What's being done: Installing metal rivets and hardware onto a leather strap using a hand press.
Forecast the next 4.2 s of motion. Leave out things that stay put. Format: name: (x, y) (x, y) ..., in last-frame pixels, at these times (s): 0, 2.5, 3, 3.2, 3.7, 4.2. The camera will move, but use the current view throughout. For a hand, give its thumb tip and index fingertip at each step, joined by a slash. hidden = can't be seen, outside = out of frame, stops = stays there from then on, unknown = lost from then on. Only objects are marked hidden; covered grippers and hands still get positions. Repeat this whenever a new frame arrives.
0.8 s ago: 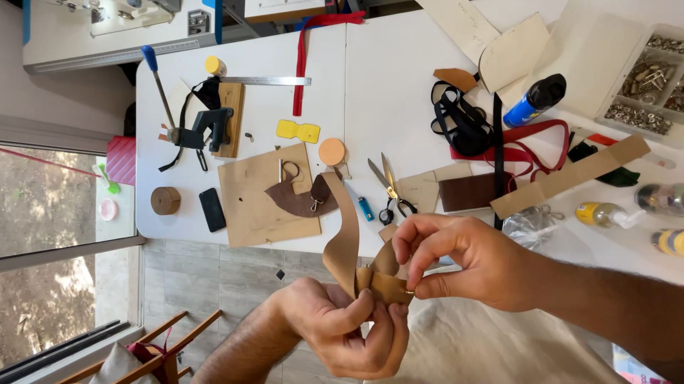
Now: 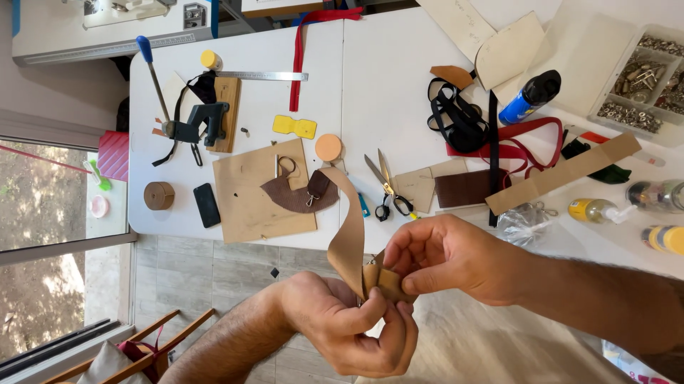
tan leather strap with buckle: (355, 256) hidden (426, 215) (431, 205) (410, 215) (374, 274)
right hand: (410, 291)/(394, 269) (665, 131)/(654, 138) (666, 137)/(657, 129) (653, 130)/(645, 129) (446, 248)/(446, 236) (428, 333)/(428, 314)

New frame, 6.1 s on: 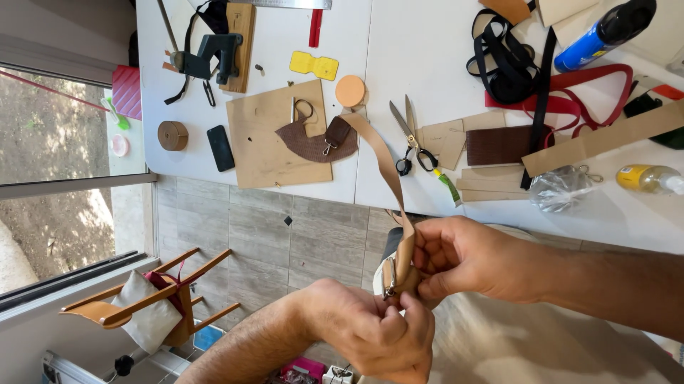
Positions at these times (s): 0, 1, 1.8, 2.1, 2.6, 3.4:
tan leather strap with buckle: (402, 240) (426, 178) (429, 202) (430, 201) stops
left hand: (412, 301)/(419, 325) (428, 238)/(428, 237) (428, 202)/(422, 180) (429, 198)/(421, 180) (435, 186)/(424, 170) (431, 181)/(427, 167)
right hand: (424, 297)/(403, 272) (432, 229)/(419, 224) (444, 209)/(441, 206) (440, 207)/(438, 201) (441, 201)/(444, 198) (438, 198)/(439, 199)

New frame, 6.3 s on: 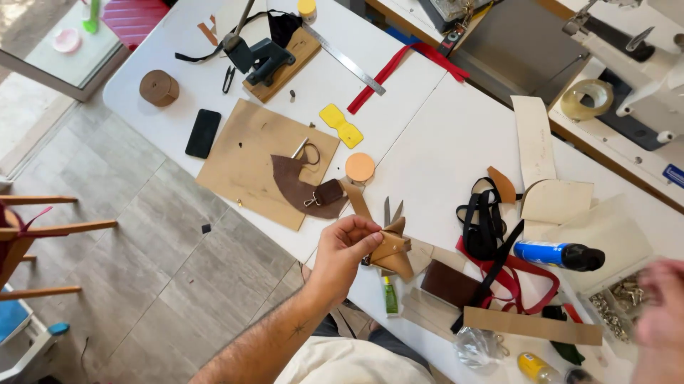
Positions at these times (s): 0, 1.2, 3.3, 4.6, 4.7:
tan leather strap with buckle: (385, 243) (329, 224) (371, 225) (315, 216) (316, 216)
left hand: (381, 237)/(380, 229) (303, 215)/(299, 210) (363, 229)/(357, 220) (297, 226)/(293, 223) (296, 226)/(293, 224)
right hand: (632, 272)/(641, 268) (318, 225)/(333, 215) (591, 280)/(589, 271) (308, 231)/(317, 231) (306, 231)/(320, 231)

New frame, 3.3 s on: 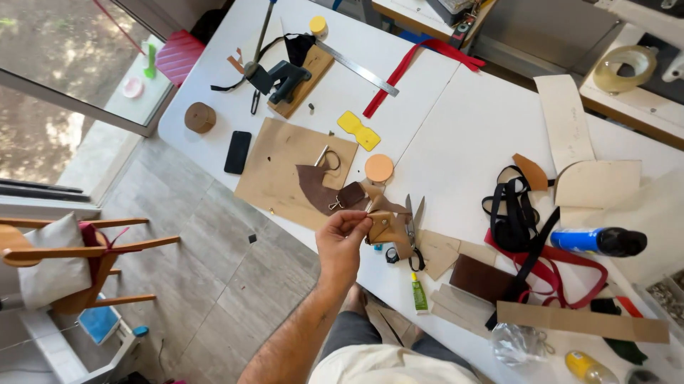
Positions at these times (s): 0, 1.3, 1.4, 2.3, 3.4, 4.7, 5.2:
tan leather strap with buckle: (385, 219) (347, 215) (348, 214) (383, 237) (333, 211) (304, 197) (304, 197)
left hand: (372, 221)/(366, 214) (306, 221)/(302, 218) (304, 220)/(301, 219) (355, 244)/(351, 223) (289, 242)/(277, 202) (266, 111)/(265, 102) (269, 97)/(266, 89)
right hand: (621, 259)/(618, 249) (318, 225)/(326, 225) (317, 225)/(328, 224) (367, 240)/(382, 221) (313, 215)/(328, 206) (326, 138)/(329, 131) (310, 114)/(316, 109)

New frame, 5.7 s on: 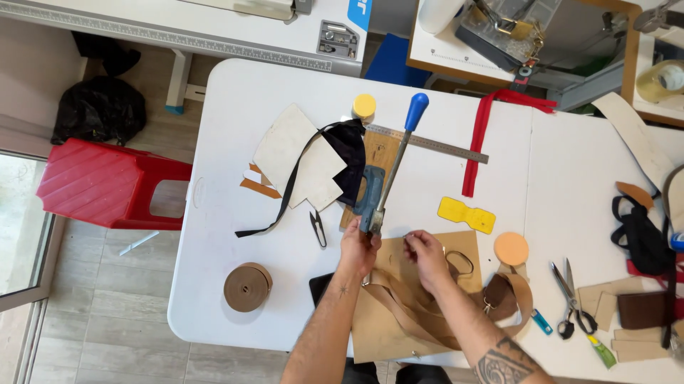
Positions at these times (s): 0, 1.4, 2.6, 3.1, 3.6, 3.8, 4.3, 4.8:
left hand: (358, 220)/(366, 219) (370, 221)/(362, 221) (372, 224)/(364, 213) (372, 223)/(364, 224) (373, 225)/(369, 222) (370, 226)/(365, 226) stops
right hand: (408, 238)/(405, 240) outside outside outside outside outside outside outside/(453, 383)

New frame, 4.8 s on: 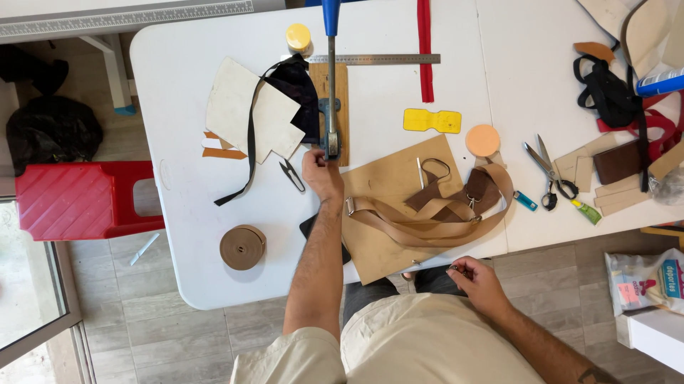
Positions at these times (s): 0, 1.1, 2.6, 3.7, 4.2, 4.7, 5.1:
left hand: (334, 155)/(328, 154) (278, 190)/(271, 183) (301, 254)/(304, 237) (321, 219)/(309, 189) (326, 225)/(319, 211) (308, 275)/(304, 262) (305, 275)/(302, 260)
right hand: (452, 274)/(450, 272) (398, 193)/(391, 194) (327, 159)/(328, 153) (327, 216)/(319, 209) (336, 156)/(336, 152) (331, 154)/(327, 148) (330, 153)/(326, 149)

